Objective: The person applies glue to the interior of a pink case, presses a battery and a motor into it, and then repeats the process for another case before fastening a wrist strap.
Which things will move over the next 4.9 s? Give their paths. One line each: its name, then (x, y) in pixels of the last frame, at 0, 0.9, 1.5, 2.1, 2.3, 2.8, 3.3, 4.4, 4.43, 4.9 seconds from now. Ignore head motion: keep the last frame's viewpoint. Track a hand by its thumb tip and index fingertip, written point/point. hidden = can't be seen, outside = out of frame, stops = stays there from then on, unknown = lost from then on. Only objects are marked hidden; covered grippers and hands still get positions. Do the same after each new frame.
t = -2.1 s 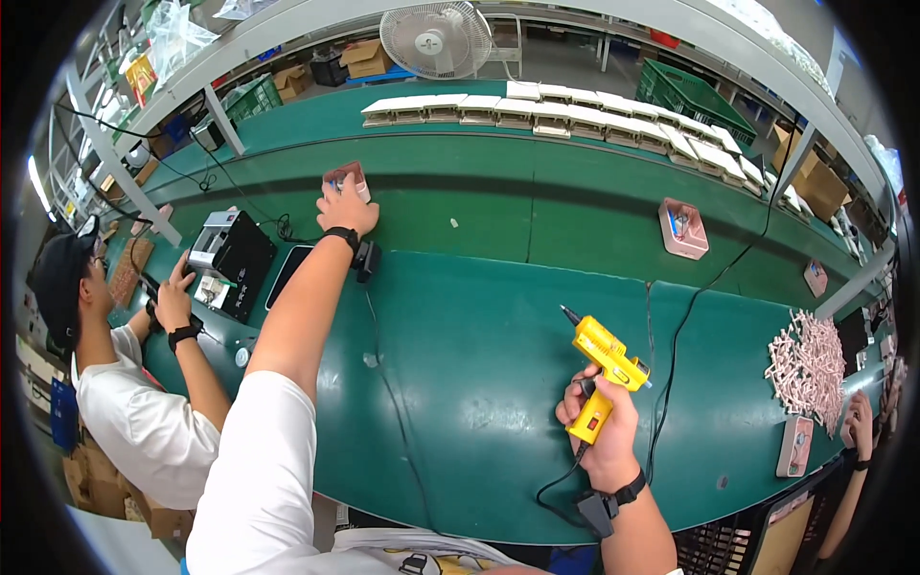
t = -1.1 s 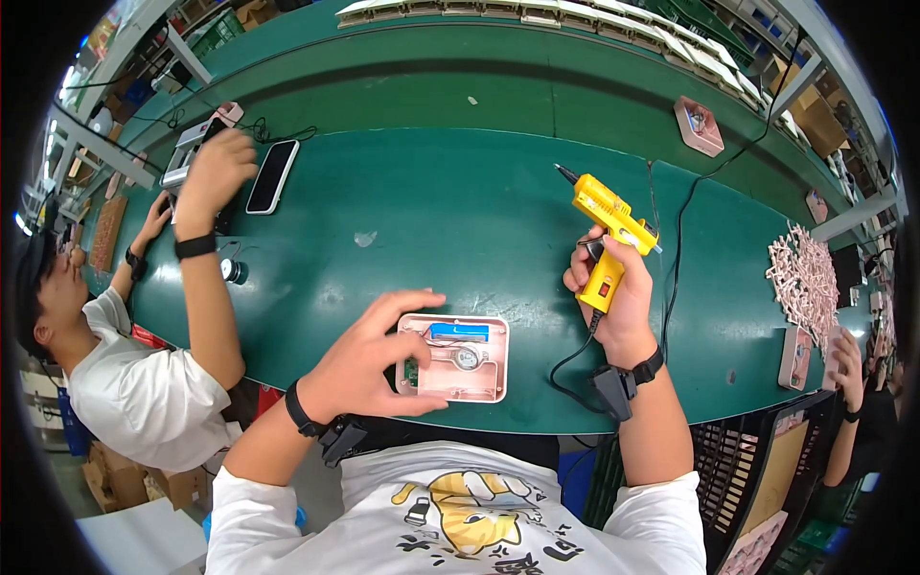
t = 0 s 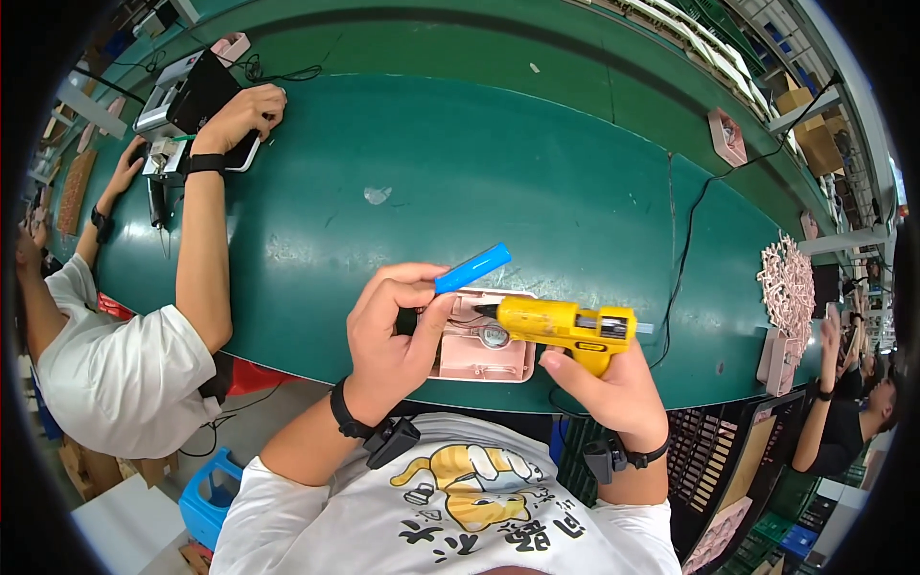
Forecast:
yellow hot glue gun: (563, 325) (587, 341) (602, 340) (583, 321) (592, 326) (590, 345) (571, 348) (652, 310) (656, 310) (669, 321)
pink plastic case: (480, 336) (480, 336) (487, 338) (467, 328) (483, 329) (479, 331) (479, 332) (478, 323) (472, 324) (446, 180)
blue cylindrical battery: (473, 267) (480, 288) (508, 299) (479, 292) (490, 295) (491, 298) (486, 299) (485, 289) (479, 288) (434, 147)
left hand: (446, 298)/(433, 300) (453, 304)/(458, 282) (476, 319)/(472, 304) (458, 301)/(464, 281) (466, 301)/(477, 284) (467, 301)/(477, 289) (452, 306)/(476, 287) (425, 307)/(457, 279) (420, 306)/(451, 276) (417, 172)/(421, 156)
right hand: (549, 356)/(545, 324) (557, 365)/(567, 348) (574, 364)/(577, 338) (567, 347)/(571, 322) (563, 345)/(567, 325) (558, 365)/(573, 358) (537, 371)/(557, 355) (608, 335)/(613, 320) (619, 332)/(621, 320) (651, 343)/(645, 329)

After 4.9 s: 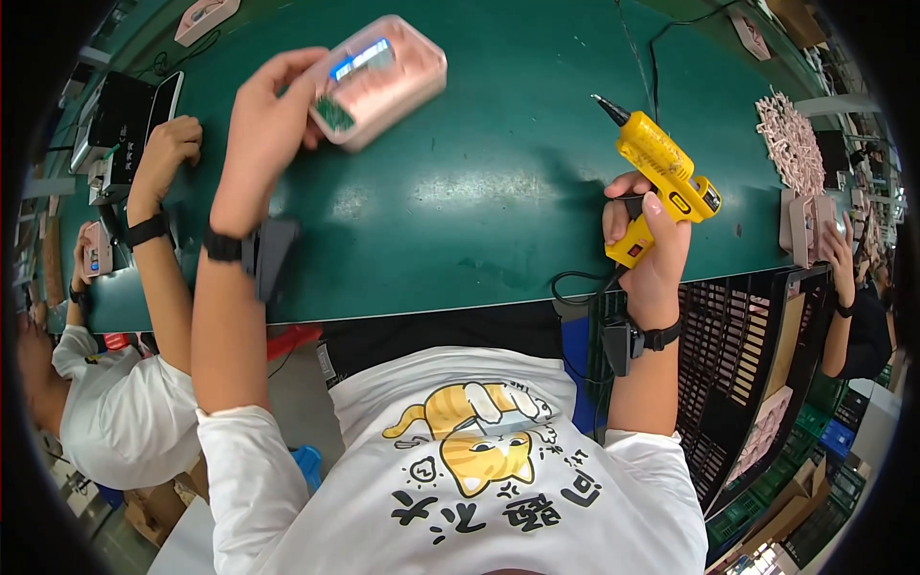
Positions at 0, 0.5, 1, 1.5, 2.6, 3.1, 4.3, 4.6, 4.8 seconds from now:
yellow hot glue gun: (664, 167) (670, 161) (667, 161) (660, 154) (650, 165) (632, 177) (653, 174) (653, 169) (645, 169)
pink plastic case: (375, 82) hidden hidden hidden outside stops
pink plastic case: (207, 17) (207, 17) (207, 17) (207, 17) (207, 17) outside (405, 130) (434, 161) (439, 173)
blue cylindrical battery: (361, 59) hidden hidden hidden outside stops
blue cylindrical battery: hidden hidden hidden hidden hidden outside (389, 129) (440, 153) (454, 161)
left hand: (326, 77)/(332, 64) (483, 401)/(458, 397) (503, 317)/(518, 300) (514, 263)/(533, 252) (462, 293)/(473, 284) outside (343, 136)/(352, 119) (393, 157)/(410, 142) (413, 163)/(425, 159)
right hand: (647, 196)/(637, 182) (659, 190)/(643, 174) (652, 180)/(635, 167) (649, 171)/(629, 160) (632, 188)/(620, 175) (616, 202)/(609, 192) (640, 201)/(629, 190) (642, 196)/(628, 184) (638, 197)/(624, 183)

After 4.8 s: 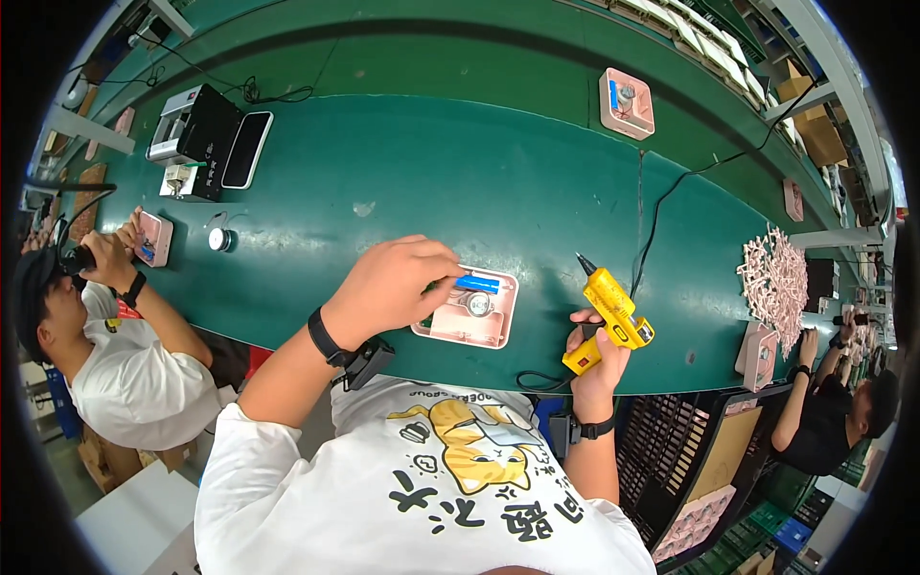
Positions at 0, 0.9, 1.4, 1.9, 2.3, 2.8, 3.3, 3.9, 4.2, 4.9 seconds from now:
yellow hot glue gun: (614, 309) (539, 308) (499, 298) (549, 308) (554, 317) (556, 325) (558, 317) (544, 322) (542, 317) (496, 293)
blue cylindrical battery: (476, 283) (446, 263) (443, 261) (466, 267) (479, 277) (483, 281) (480, 281) (480, 283) (481, 286) (471, 289)
left hand: (448, 279)/(456, 276) (446, 276)/(433, 257) (433, 276)/(422, 256) (448, 278)/(444, 256) (460, 283)/(468, 264) (469, 287)/(477, 272) (462, 272)/(461, 259) (454, 282)/(449, 274) (447, 285)/(457, 272) (429, 295)/(460, 269)
right hand: (601, 330)/(596, 315) (533, 332)/(529, 311) (490, 321)/(500, 307) (537, 332)/(544, 316) (536, 338)/(547, 322) (540, 342)/(547, 324) (535, 330)/(544, 321) (529, 340)/(544, 336) (528, 342)/(542, 335) (496, 328)/(512, 314)

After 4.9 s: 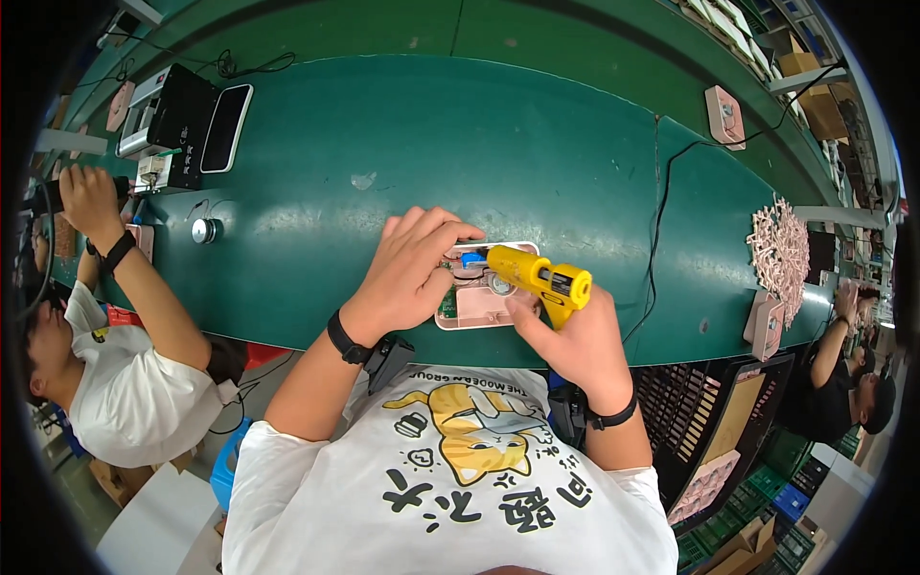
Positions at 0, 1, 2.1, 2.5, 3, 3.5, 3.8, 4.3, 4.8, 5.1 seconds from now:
yellow hot glue gun: (538, 277) (642, 273) (590, 260) stops
pink plastic case: (486, 286) (513, 14) stops
blue cylindrical battery: (479, 259) (495, 12) stops
left hand: (441, 272)/(474, 242) (414, 156)/(422, 116) (418, 170)/(431, 148) (456, 192)/(470, 171) (613, 406)/(638, 394) (624, 400)/(633, 396) (634, 393)/(643, 389) (655, 349)/(654, 345) (642, 394)/(647, 388) (616, 412)/(627, 407)
right hand: (518, 305)/(533, 289) (616, 277)/(605, 276) (640, 307)/(655, 306) (569, 342)/(590, 338) (510, 373)/(499, 350) (487, 355)/(468, 335) (497, 364)/(477, 352) (496, 363)/(498, 355) (504, 383)/(490, 362) (486, 346)/(471, 325)

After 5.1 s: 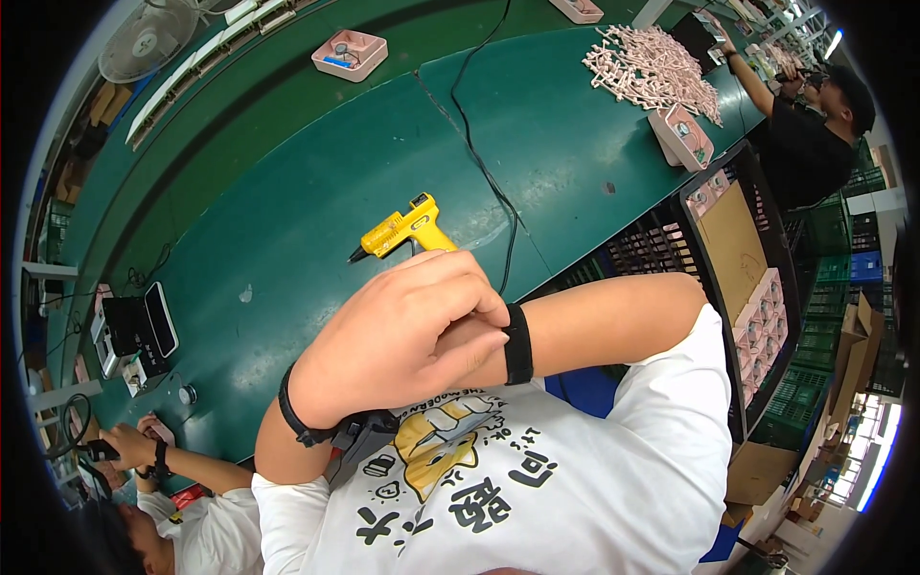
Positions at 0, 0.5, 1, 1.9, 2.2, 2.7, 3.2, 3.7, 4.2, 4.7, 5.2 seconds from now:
left hand: (488, 333)/(490, 322) (484, 336)/(481, 323) (484, 326)/(478, 314) (493, 343)/(490, 331) (492, 339)/(488, 328) (498, 351)/(493, 339) (500, 352)/(493, 337) (476, 320)/(472, 310) (330, 191)/(322, 192) (270, 153)/(268, 158) (243, 118)/(240, 123)

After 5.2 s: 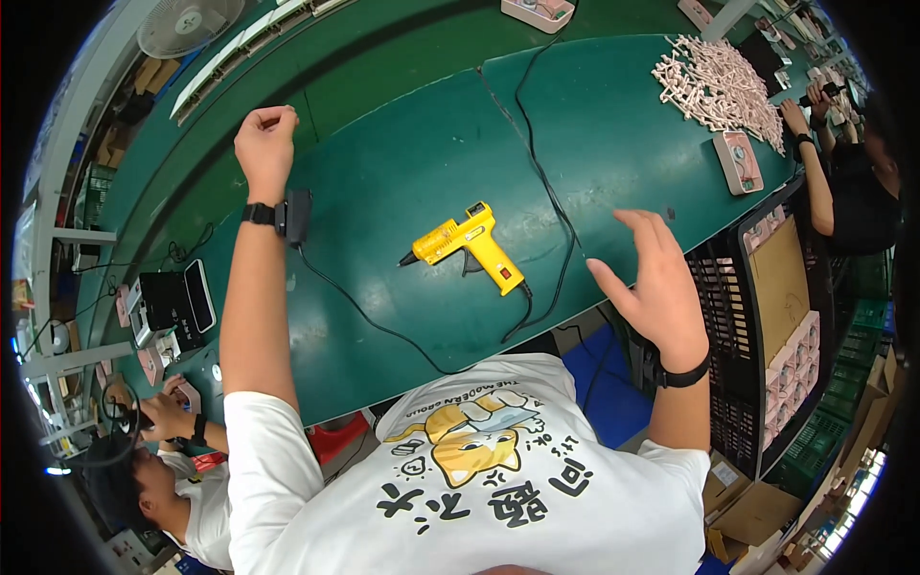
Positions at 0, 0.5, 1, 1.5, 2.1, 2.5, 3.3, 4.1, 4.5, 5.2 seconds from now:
left hand: (289, 107)/(286, 112) (224, 100)/(216, 109) (210, 112)/(202, 99) (238, 136)/(225, 110) (345, 280)/(339, 294) (458, 361)/(483, 333) (492, 370)/(492, 358) (490, 367)/(481, 362) (453, 284)/(449, 291) (275, 132)/(273, 125)
right hand: (600, 265)/(619, 217) (614, 248)/(617, 230) (654, 241)/(637, 240) (649, 236)/(634, 237) (421, 308)/(445, 297) (397, 376)/(378, 363) (396, 372)/(376, 361) (392, 385)/(373, 376) (420, 354)/(417, 351) (454, 358)/(452, 354)

